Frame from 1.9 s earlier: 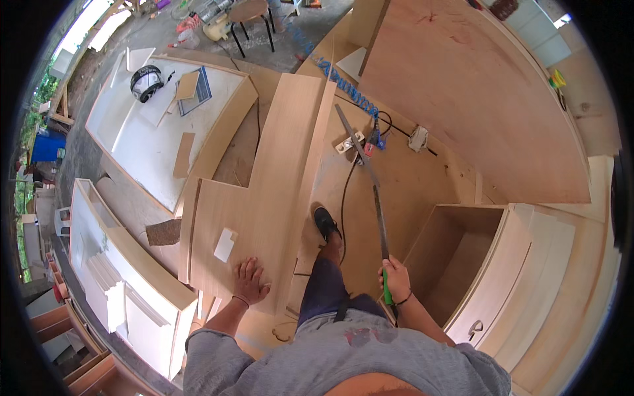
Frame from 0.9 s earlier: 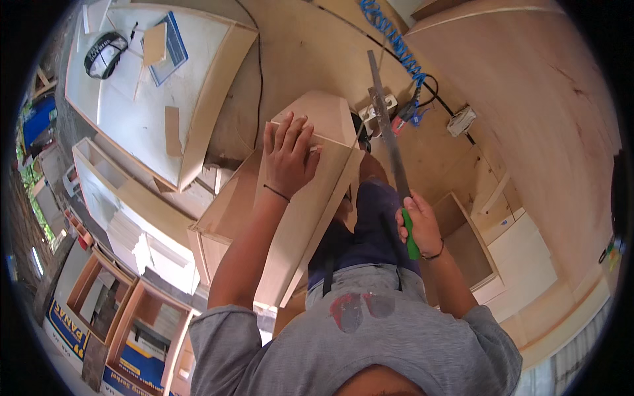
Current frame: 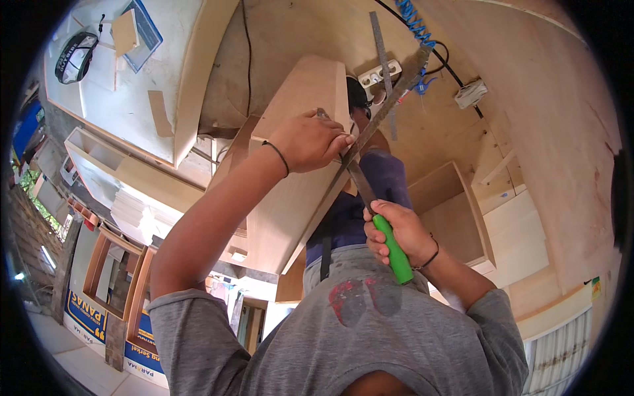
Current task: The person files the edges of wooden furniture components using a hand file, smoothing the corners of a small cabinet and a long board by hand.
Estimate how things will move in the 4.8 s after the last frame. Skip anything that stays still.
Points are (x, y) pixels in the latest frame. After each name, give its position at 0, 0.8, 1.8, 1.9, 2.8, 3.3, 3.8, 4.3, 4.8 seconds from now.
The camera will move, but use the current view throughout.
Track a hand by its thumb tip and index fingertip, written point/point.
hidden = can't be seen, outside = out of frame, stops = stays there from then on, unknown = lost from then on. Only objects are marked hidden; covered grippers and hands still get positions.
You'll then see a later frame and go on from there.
long metal hand file with green handle: (363, 186) (384, 164) (359, 151) (342, 166) (259, 169) (264, 167) (266, 162) (266, 162) (272, 156)
short dark-backed edge banding offcut: (393, 97) hidden (349, 46) stops
left hand: (344, 145)/(338, 143) (340, 133)/(341, 113) (346, 172)/(343, 146) (352, 179)/(343, 149) (272, 171)/(271, 164) (277, 169)/(275, 161) (280, 166)/(278, 157) (278, 163)/(276, 157) (280, 156)/(283, 153)
right hand: (374, 201)/(366, 217) (396, 180)/(389, 196) (375, 217)/(374, 202) (361, 225)/(361, 203) (335, 208)/(335, 160) (328, 219)/(333, 171) (318, 231)/(326, 186) (332, 212)/(335, 167) (323, 222)/(332, 174)

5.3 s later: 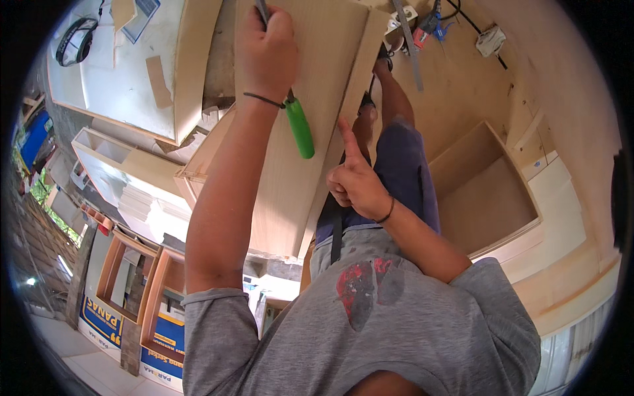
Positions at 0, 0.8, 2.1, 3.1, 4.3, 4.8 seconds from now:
long metal hand file with green handle: (274, 45) (266, 48) (255, 122) (264, 139) hidden (261, 161)
left hand: (278, 18)/(281, 19) (265, 9)/(268, 14) (269, 99)/(261, 101) (294, 146)/(268, 137) (290, 135)/(266, 116) (282, 129)/(256, 111)
right hand: (333, 177)/(338, 122) (335, 179)/(332, 130) (338, 189)/(338, 141) (315, 230)/(320, 190) (312, 243)/(315, 211) (305, 275)/(298, 260)

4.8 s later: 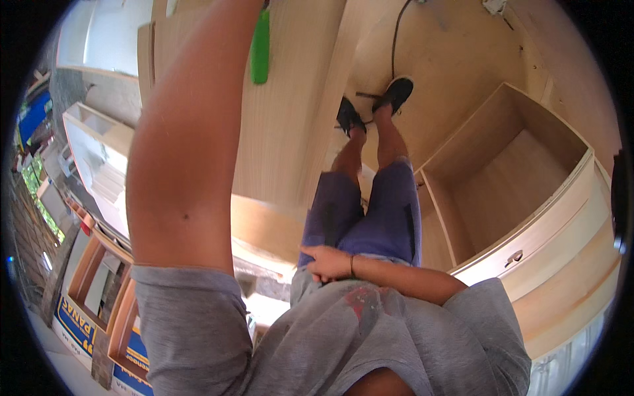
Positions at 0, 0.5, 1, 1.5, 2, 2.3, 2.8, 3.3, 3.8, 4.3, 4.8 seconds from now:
long metal hand file with green handle: (263, 20) outside outside outside outside outside hidden hidden hidden hidden hidden
right hand: (310, 258)/(299, 234) (331, 100)/(320, 82) (331, 103)/(324, 94) (316, 154)/(315, 145) (441, 36)/(424, 2) (488, 9)/(471, 7) unknown

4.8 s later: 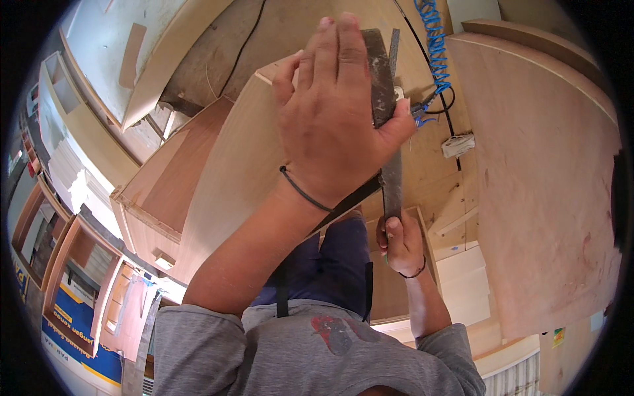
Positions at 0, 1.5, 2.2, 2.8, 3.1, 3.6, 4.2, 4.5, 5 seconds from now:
long metal hand file with green handle: (390, 153) (369, 181) (389, 183) (365, 187) (360, 186) (355, 187) (321, 180) (344, 188) (328, 195)
long curling strip of wood-grain laminate: (352, 201) hidden (326, 162) (318, 157) (320, 158) (319, 162) (291, 161) (302, 160) (301, 160)
left hand: (392, 88)/(342, 16) (376, 109)/(336, 20) (391, 106)/outside (368, 112)/(298, 16) (357, 104)/(296, 25) (355, 106)/(286, 24) (336, 81)/(286, 20) (334, 86)/(260, 13) (340, 103)/(266, 30)
right hand: (390, 216)/(377, 223) (361, 224)/(356, 224) (378, 226)/(369, 220) (367, 230)/(365, 229) (362, 229)/(363, 229) (360, 230)/(360, 230) (325, 220)/(326, 218) (347, 228)/(344, 224) (330, 233)/(328, 229)

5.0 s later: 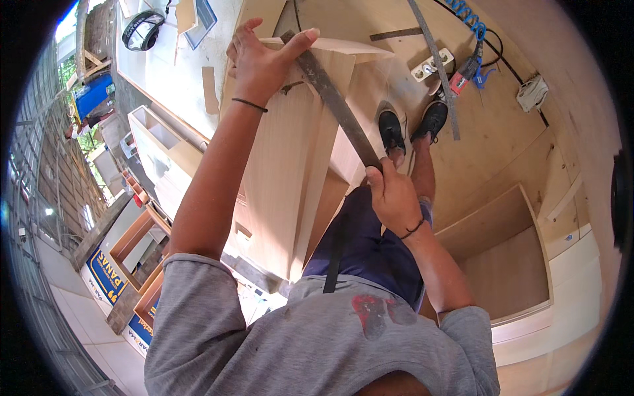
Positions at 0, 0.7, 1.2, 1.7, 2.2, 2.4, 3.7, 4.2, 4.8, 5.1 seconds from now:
long metal hand file with green handle: (349, 121) (334, 113) (342, 151) (336, 152) (312, 144) (343, 137) (333, 156) (315, 155) (336, 173) (326, 185)
long curling strip of wood-grain laminate: (297, 86) (289, 102) (293, 95) (288, 94) (273, 93) (288, 102) (288, 91) (272, 95) (275, 98) (269, 105)
left hand: (312, 39)/(252, 26) (277, 23)/(241, 24) (307, 60)/(242, 26) (300, 58)/(247, 32) (283, 51)/(240, 35) (254, 40)/(226, 31) (311, 103)/(251, 65) (292, 93)/(250, 68) (287, 118)/(240, 87) (304, 121)/(247, 82)
right hand: (369, 167)/(377, 172) (350, 162)/(358, 165) (356, 196)/(360, 197) (349, 195)/(357, 194) (327, 184)/(335, 184) (351, 185)/(355, 185) (344, 193)/(350, 193) (327, 190)/(336, 191) (351, 217)/(356, 213) (335, 221)/(340, 217)

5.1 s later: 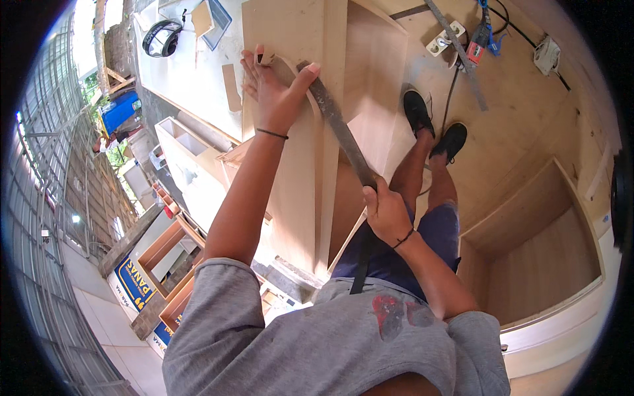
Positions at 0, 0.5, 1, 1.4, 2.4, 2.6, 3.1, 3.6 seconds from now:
long metal hand file with green handle: (349, 142) (321, 136) (408, 150) (409, 155) (433, 159) (435, 162) (436, 166) (436, 160)
long curling strip of wood-grain laminate: (282, 65) (256, 61) hidden hidden (266, 58) (261, 60) (291, 90) (302, 82)
left hand: (317, 70)/(258, 45) (275, 63)/(249, 48) (298, 93)/(298, 62) (309, 74)/(322, 54) (317, 131)/(323, 113) (315, 146)/(322, 130) (298, 63)/(315, 43) (321, 59)/(324, 49)
right hand: (364, 188)/(370, 187) (343, 174)/(352, 175) (400, 192)/(404, 189) (395, 203)/(401, 199) (416, 204)/(423, 195) (418, 205)/(426, 193) stops

